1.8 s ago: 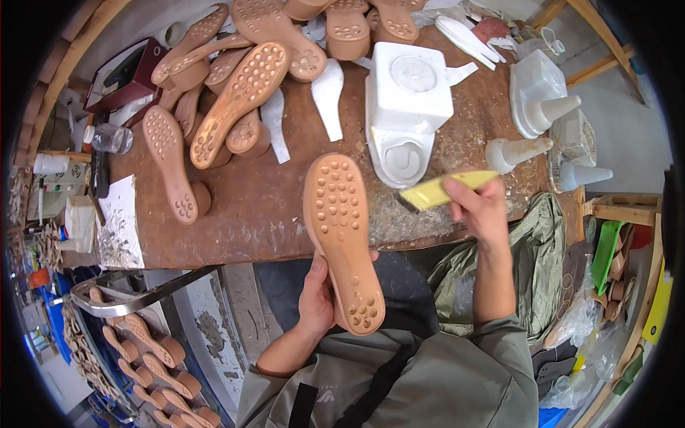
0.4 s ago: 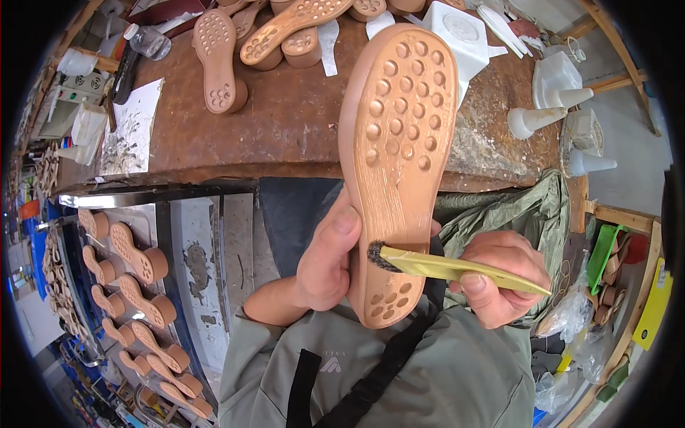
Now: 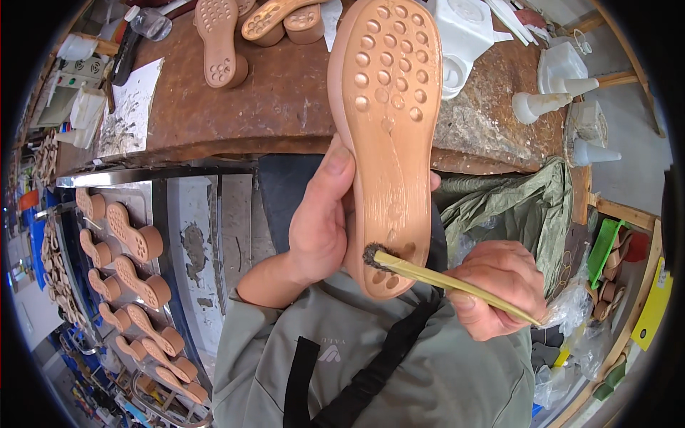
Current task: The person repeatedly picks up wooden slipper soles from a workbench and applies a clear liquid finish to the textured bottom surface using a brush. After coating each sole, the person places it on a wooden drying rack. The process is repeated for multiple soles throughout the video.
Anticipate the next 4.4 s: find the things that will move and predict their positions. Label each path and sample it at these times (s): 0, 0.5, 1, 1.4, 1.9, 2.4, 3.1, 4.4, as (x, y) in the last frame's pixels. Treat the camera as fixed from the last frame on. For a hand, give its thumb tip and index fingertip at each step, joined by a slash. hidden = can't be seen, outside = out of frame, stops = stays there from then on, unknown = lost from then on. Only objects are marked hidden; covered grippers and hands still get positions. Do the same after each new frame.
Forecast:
yellow-handled brush: (449, 282) (436, 309) (431, 313) (434, 313) (446, 308) (500, 242) (439, 168) outside
tan heeled slipper sole: (390, 150) (396, 170) (412, 207) (419, 234) (410, 252) (412, 245) (382, 156) hidden
left hand: (325, 146)/(403, 131) (352, 141)/(417, 143) (391, 162)/(444, 186) (411, 182)/(449, 207) (428, 197)/(454, 217) (418, 200)/(452, 217) (342, 153)/(388, 140) unknown
right hand: (446, 287)/(463, 271) (435, 313)/(446, 299) (443, 314)/(437, 305) (442, 312)/(430, 307) (449, 297)/(447, 289) (510, 248)/(494, 232) (443, 170)/(443, 151) outside

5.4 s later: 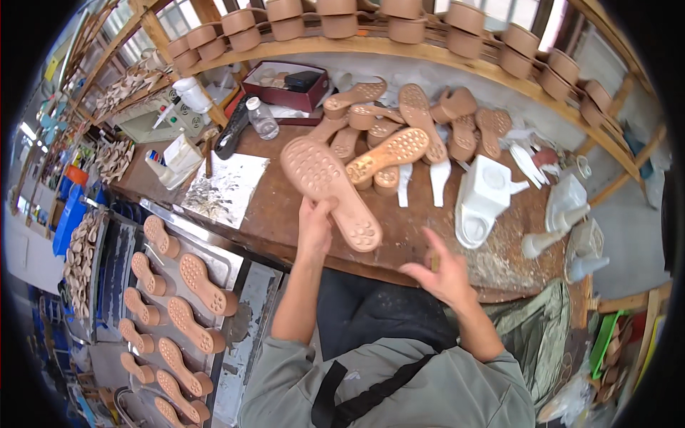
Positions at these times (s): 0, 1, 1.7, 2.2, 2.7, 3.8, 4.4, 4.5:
yellow-handled brush: hidden (495, 242) (488, 239) (490, 238) (507, 247) (470, 317) (457, 339) (478, 293)
tan heeled slipper sole: (331, 193) (421, 251) (416, 267) (433, 270) (445, 281) (452, 284) (446, 283) (446, 281)
left hand: (335, 199)/(331, 184) (430, 292)/(399, 242) (422, 304)/(414, 265) (395, 273)/(445, 277) (393, 291)/(444, 289) (381, 298)/(442, 280) (377, 291)/(435, 269) (379, 287)/(434, 266)
right hand: (409, 267)/(428, 232) (496, 242)/(492, 238) (489, 235)/(484, 236) (493, 236)/(490, 233) (512, 244)/(508, 239) (465, 320)/(474, 308) (455, 342)/(461, 331) (480, 297)/(480, 289)

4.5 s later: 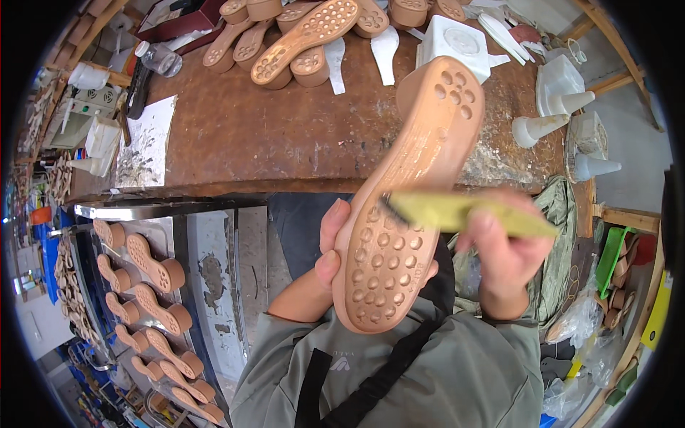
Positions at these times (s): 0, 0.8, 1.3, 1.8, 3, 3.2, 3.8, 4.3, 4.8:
yellow-handled brush: (467, 214) (464, 124) (478, 147) (435, 204) (416, 332) (424, 334) (441, 330) (463, 299) (430, 184)
tan heeled slipper sole: (408, 196) (360, 128) (376, 125) (395, 157) (423, 245) (422, 260) (430, 276) (430, 260) (377, 230)
left hand: (298, 222)/(384, 172) (386, 181)/(314, 133) (403, 186)/(355, 138) (289, 209)/(358, 167) (413, 318)/(357, 222) (405, 331)/(378, 224) (403, 342)/(417, 232) (405, 323)/(427, 213) (288, 204)/(368, 156)
right hand: (470, 221)/(469, 207) (462, 124)/(464, 118) (480, 138)/(474, 138) (433, 209)/(440, 190) (416, 333)/(423, 323) (425, 333)/(426, 324) (449, 335)/(445, 323) (468, 306)/(467, 288) (428, 186)/(432, 170)

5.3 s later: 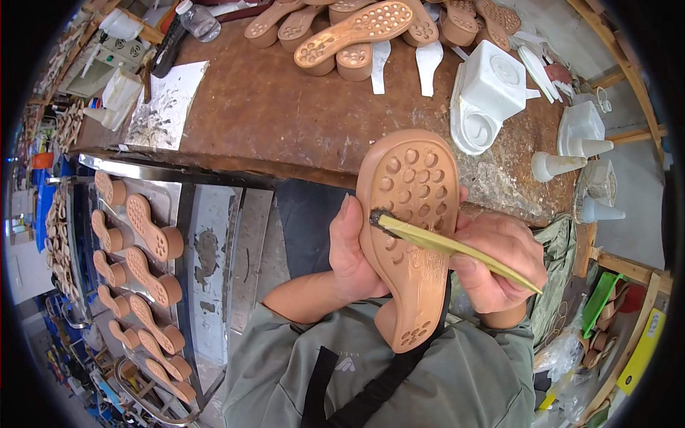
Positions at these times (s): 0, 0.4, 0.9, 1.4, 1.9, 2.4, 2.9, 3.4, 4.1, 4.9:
yellow-handled brush: (454, 248) (445, 286) (465, 245) (493, 147) (505, 152) (498, 148) (510, 184) (506, 225) (480, 303) (437, 358)
tan heeled slipper sole: (412, 240) (406, 242) (400, 240) (410, 204) (413, 180) (412, 180) (449, 187) (456, 216) (441, 218) (424, 231)
left hand: (333, 185)/(437, 164) (323, 192)/(434, 168) (345, 189)/(420, 177) (398, 207)/(414, 198) (399, 177)/(416, 173) (400, 176)/(415, 174) (429, 186)/(450, 185) (420, 235)/(455, 219) (406, 239)/(446, 206) (396, 209)/(447, 204)
right hand: (448, 253)/(462, 237) (442, 289)/(454, 274) (473, 244)/(472, 230) (491, 147)/(492, 142) (506, 147)/(502, 145) (501, 143)/(496, 143) (511, 185)/(512, 175) (508, 224)/(515, 210) (477, 311)/(486, 295) (432, 359)/(443, 351)

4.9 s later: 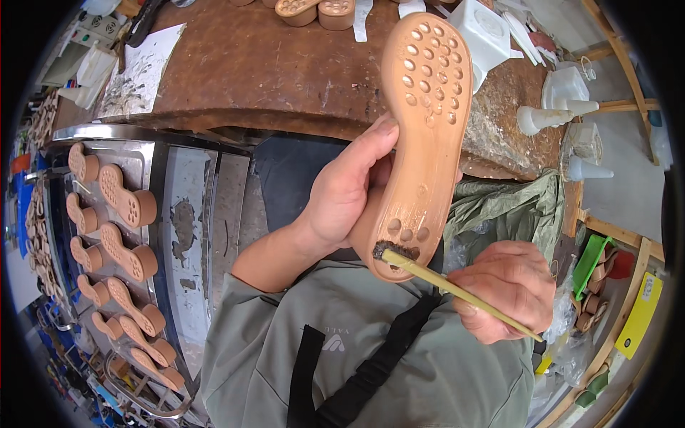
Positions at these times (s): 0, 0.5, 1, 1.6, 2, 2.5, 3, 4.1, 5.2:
yellow-handled brush: (455, 291) (451, 297) (460, 289) (503, 237) (498, 182) (507, 122) (499, 84) (480, 96) (498, 102)
tan heeled slipper sole: (422, 150) (428, 189) (432, 213) (434, 214) (451, 153) (379, 112) (219, 207) (49, 152) hidden
glossy orange-tan slipper sole: outside outside outside outside outside outside outside outside (335, 82)
left hand: (392, 122)/(443, 124) (414, 150)/(458, 171) (435, 170)/(461, 188) (435, 182)/(458, 189) (405, 157)/(431, 143) (299, 111)/(359, 109) (263, 266)/(241, 194) (268, 0)/outside (356, 111)/(357, 47)
right hand: (448, 295)/(464, 279) (456, 299)/(455, 286) (459, 282)/(453, 282) (505, 245)/(488, 230) (501, 180)/(499, 164) (512, 123)/(507, 116) (514, 86)/(499, 102) (488, 88)/(480, 81) (500, 100)/(495, 95)

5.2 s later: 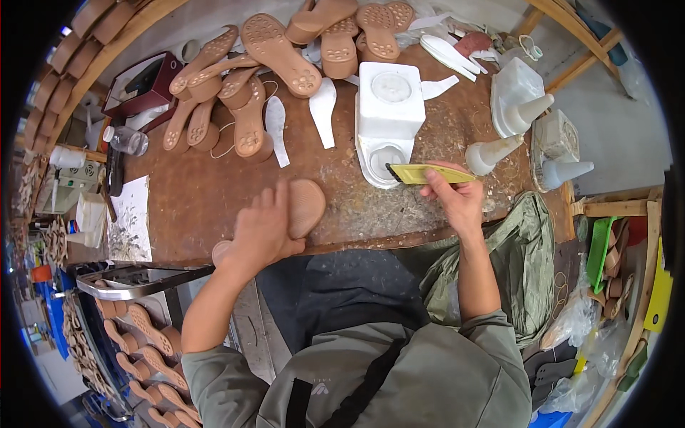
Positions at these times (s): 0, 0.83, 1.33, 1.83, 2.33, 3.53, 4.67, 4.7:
yellow-handled brush: (430, 173) (410, 174) (402, 192) (422, 197) (408, 258) (352, 366) (409, 175) (408, 175)
glossy orange-tan slipper sole: (273, 223) (303, 230) (329, 249) (340, 268) (337, 271) (315, 296) (302, 209) (303, 208)
left hand: (300, 242)/(278, 181) (339, 286)/(299, 230) (362, 307)/(332, 274) (289, 344)/(329, 279) (265, 317)/(345, 281) (250, 313)/(311, 290) (338, 251)/(268, 221) (338, 252)/(267, 222)
right hand: (430, 173)/(426, 165) (408, 172)/(406, 170) (409, 182)/(404, 176) (431, 195)/(423, 182) (408, 256)/(411, 244) (350, 369)/(354, 358) (408, 176)/(409, 168) (407, 176)/(408, 168)

